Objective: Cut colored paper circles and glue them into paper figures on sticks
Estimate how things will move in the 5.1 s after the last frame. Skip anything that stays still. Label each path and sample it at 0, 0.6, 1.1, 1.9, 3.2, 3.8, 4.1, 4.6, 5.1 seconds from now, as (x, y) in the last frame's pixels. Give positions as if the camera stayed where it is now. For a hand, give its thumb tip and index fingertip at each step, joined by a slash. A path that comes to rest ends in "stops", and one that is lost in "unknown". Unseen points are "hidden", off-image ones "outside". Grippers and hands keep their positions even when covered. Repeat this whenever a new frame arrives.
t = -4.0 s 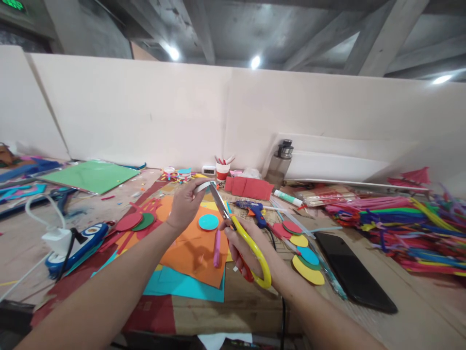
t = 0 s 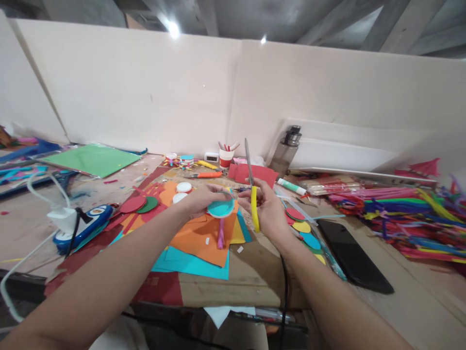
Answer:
yellow and red handled scissors: (253, 192) (245, 198) (247, 194) (239, 209) stops
white lid with teal paper circle: (221, 207) (223, 210) (222, 213) (203, 172) (207, 175) stops
left hand: (236, 198)/(233, 199) (238, 203)/(230, 206) (240, 207)/(234, 208) (206, 169)/(207, 166) (210, 174)/(213, 170) stops
right hand: (236, 199)/(246, 181) (239, 206)/(239, 185) (234, 206)/(239, 185) (225, 209)/(232, 219) (227, 206)/(231, 222) stops

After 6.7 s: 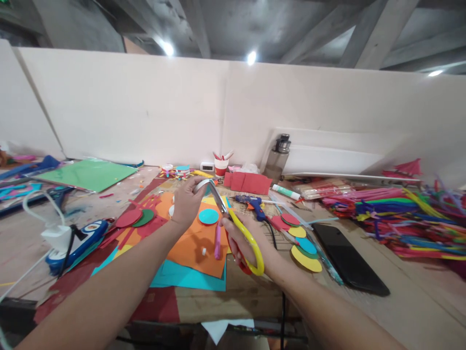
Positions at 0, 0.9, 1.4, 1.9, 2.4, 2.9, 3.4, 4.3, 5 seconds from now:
yellow and red handled scissors: (232, 222) (256, 203) (254, 204) (254, 212) (261, 215) (257, 214) (247, 213) (227, 225) (241, 246)
white lid with teal paper circle: (204, 185) (220, 215) (220, 217) (220, 198) (228, 207) (228, 203) (221, 206) (193, 181) (194, 180)
left hand: (206, 184)/(208, 180) (232, 207)/(224, 210) (232, 208)/(226, 211) (222, 191)/(218, 188) (231, 201)/(228, 196) (228, 196)/(230, 202) (222, 195)/(233, 197) (188, 171)/(197, 168) (189, 174)/(198, 167)
right hand: (220, 218)/(222, 229) (232, 210)/(240, 191) (238, 207)/(242, 190) (230, 206)/(240, 190) (237, 203)/(248, 193) (236, 205)/(247, 196) (234, 204)/(240, 196) (228, 214)/(231, 206) unknown

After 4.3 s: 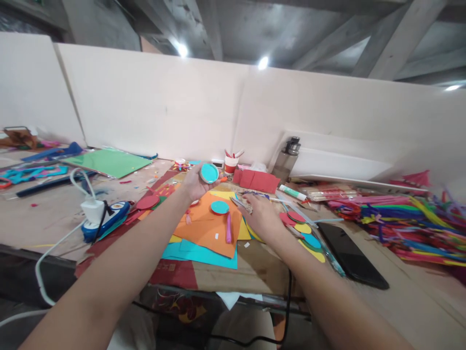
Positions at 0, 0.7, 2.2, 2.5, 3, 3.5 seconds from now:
yellow and red handled scissors: (245, 209) (258, 226) stops
white lid with teal paper circle: (209, 173) (210, 172) (230, 184) (223, 186) (223, 187) (228, 187)
teal paper-covered disc: (219, 207) hidden (235, 186) (223, 182) (224, 182) (230, 189)
left hand: (205, 163)/(213, 162) (206, 166)/(215, 160) (233, 182)/(235, 172) (222, 179)/(230, 172) (223, 178)/(231, 174) (233, 185)/(233, 177)

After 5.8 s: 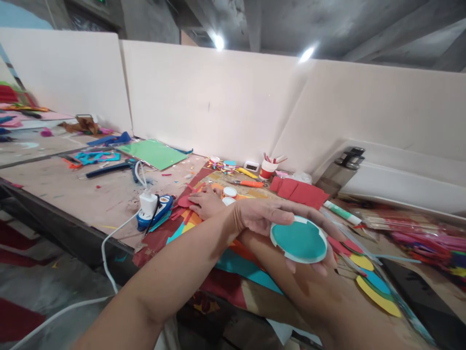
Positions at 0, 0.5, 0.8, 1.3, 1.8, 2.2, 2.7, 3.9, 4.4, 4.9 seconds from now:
white lid with teal paper circle: (299, 240) (295, 240) (297, 249) (300, 263) (260, 173) (281, 216) (284, 203) (295, 201) (299, 203) (299, 207)
red paper circle: (191, 200) (223, 196) (243, 194) (278, 189) (376, 182) (282, 200) (281, 200) (290, 202) (294, 202) (294, 207)
left hand: (290, 219)/(340, 239) (288, 220)/(328, 243) unknown

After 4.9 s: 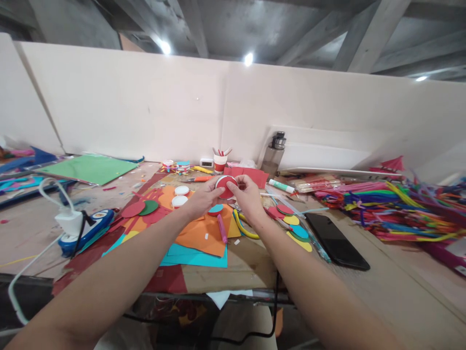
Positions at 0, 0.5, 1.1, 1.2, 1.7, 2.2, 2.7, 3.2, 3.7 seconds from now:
white lid with teal paper circle: (226, 186) (227, 187) (224, 189) (225, 189) (223, 187) (211, 209) (200, 196) (195, 213) (195, 213)
red paper circle: (226, 188) (226, 189) (225, 191) (226, 191) (223, 194) (231, 186) (215, 220) (211, 227) hidden
left hand: (229, 188)/(233, 179) (227, 185)/(233, 181) (221, 181)/(233, 182) (221, 182)/(233, 182) (221, 180)/(229, 186) (216, 201)/(208, 206) (204, 189)/(200, 192) (200, 194)/(191, 199) (256, 237)/(248, 239)
right hand: (227, 182)/(233, 184) (230, 184)/(231, 176) (230, 185)/(232, 182) (231, 184)/(232, 183) (230, 186)/(234, 186) (236, 182)/(239, 182) (214, 211)/(213, 210) (211, 220)/(209, 220) unknown

